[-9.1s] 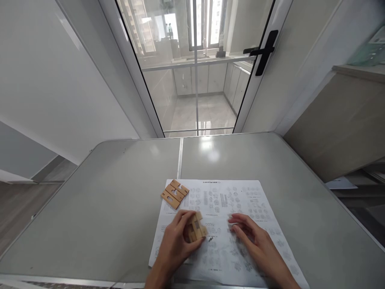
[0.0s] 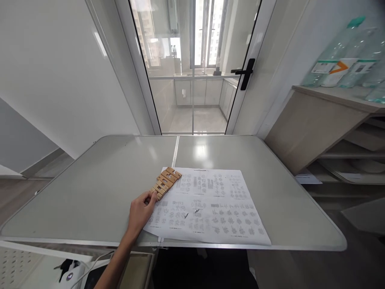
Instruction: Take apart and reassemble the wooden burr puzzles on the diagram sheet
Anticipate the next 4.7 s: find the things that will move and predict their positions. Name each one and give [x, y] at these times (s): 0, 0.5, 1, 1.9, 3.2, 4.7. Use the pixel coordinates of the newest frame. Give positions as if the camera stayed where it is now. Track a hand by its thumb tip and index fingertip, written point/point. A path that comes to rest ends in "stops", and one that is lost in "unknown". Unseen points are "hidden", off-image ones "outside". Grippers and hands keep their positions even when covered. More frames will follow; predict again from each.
brown notched wooden slat: [174, 173] [174, 173] [174, 173] [174, 173] [172, 175] [183, 180]
left hand: [156, 192]/[155, 203] [156, 193]/[155, 202] [168, 193]/[156, 181] [174, 183]/[162, 173] [174, 184]/[163, 174] [192, 189]/[184, 175]

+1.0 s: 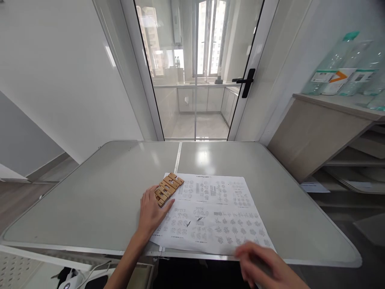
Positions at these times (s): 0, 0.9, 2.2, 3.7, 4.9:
pale notched wooden block: [166, 189] hidden hidden [164, 190] [164, 197]
brown slotted wooden slat: [169, 185] [169, 185] [169, 190] hidden [186, 195]
brown notched wooden slat: [173, 182] [173, 182] [172, 184] [180, 182] [195, 199]
brown notched wooden slat: [176, 178] [176, 178] [175, 180] [186, 185] [201, 193]
left hand: [171, 198]/[160, 186] [177, 188]/[165, 178] [177, 190]/[166, 179] [195, 194]/[187, 180] [203, 212]/[200, 191]
right hand: [234, 246]/[230, 248] [221, 218]/[219, 223] stops

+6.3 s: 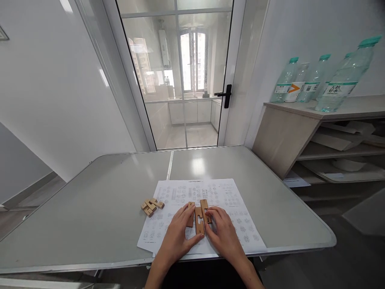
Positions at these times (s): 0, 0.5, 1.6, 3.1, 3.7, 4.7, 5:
brown slotted wooden slat: [191, 215] [190, 216] [190, 215] [190, 216] [191, 215] [189, 205] [193, 208]
brown notched wooden slat: [206, 212] [205, 211] [207, 212] [209, 217] [208, 220] [202, 217] [204, 218]
left hand: [200, 235]/[196, 206] [199, 233]/[197, 207] [200, 233]/[197, 207] [193, 223]/[195, 213] [189, 220]/[186, 216] [186, 210]/[190, 208] [188, 215]/[191, 209]
right hand: [208, 222]/[204, 215] [209, 223]/[204, 216] [213, 227]/[206, 211] [217, 215]/[218, 213] [216, 218]/[216, 214] [210, 222]/[202, 218] [209, 223]/[202, 215]

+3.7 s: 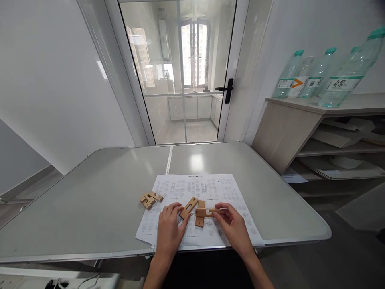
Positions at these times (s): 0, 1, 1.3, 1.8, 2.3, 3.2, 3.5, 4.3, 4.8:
brown slotted wooden slat: [189, 208] [188, 198] [191, 200] [191, 201] [191, 201] [191, 202] [192, 203] stops
left hand: [187, 213]/[185, 209] [184, 202]/[188, 201] [187, 208]/[190, 202] [189, 211]/[189, 200] [191, 212]/[188, 199] [191, 214]/[192, 204] [191, 214]/[193, 204] [190, 216]/[191, 201] [191, 216]/[192, 201]
right hand: [214, 211]/[215, 207] [209, 214]/[201, 211] [208, 215]/[201, 208] [208, 213]/[204, 214] [208, 214]/[203, 212] [207, 215]/[201, 214] stops

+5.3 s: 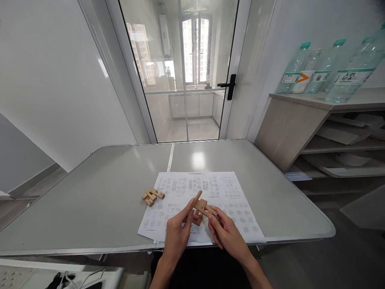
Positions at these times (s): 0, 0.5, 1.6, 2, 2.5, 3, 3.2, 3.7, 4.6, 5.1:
brown slotted wooden slat: [195, 202] [197, 203] [200, 205] [201, 205] [201, 204] [187, 199] [188, 200] [171, 209] stops
brown notched wooden slat: [199, 214] [199, 214] [199, 214] [199, 214] [199, 214] [199, 214] [199, 210] [198, 214] [186, 218] [187, 217]
brown notched wooden slat: [205, 210] [204, 209] [203, 209] [203, 209] [202, 208] [191, 204] [192, 206] [182, 212] stops
left hand: [193, 214]/[194, 197] [194, 214]/[196, 198] [198, 216]/[200, 200] [198, 217]/[199, 200] [198, 216]/[199, 200] [186, 206]/[185, 193] [186, 205]/[187, 197] [177, 203]/[181, 209] [178, 203]/[183, 212] [178, 204]/[182, 212]
right hand: [208, 213]/[201, 210] [208, 214]/[201, 213] [206, 216]/[198, 213] [206, 215]/[198, 213] [204, 217]/[197, 214] [199, 224]/[203, 197] [197, 222]/[201, 197] [198, 232]/[205, 198] [185, 238]/[195, 203] [185, 235]/[196, 202]

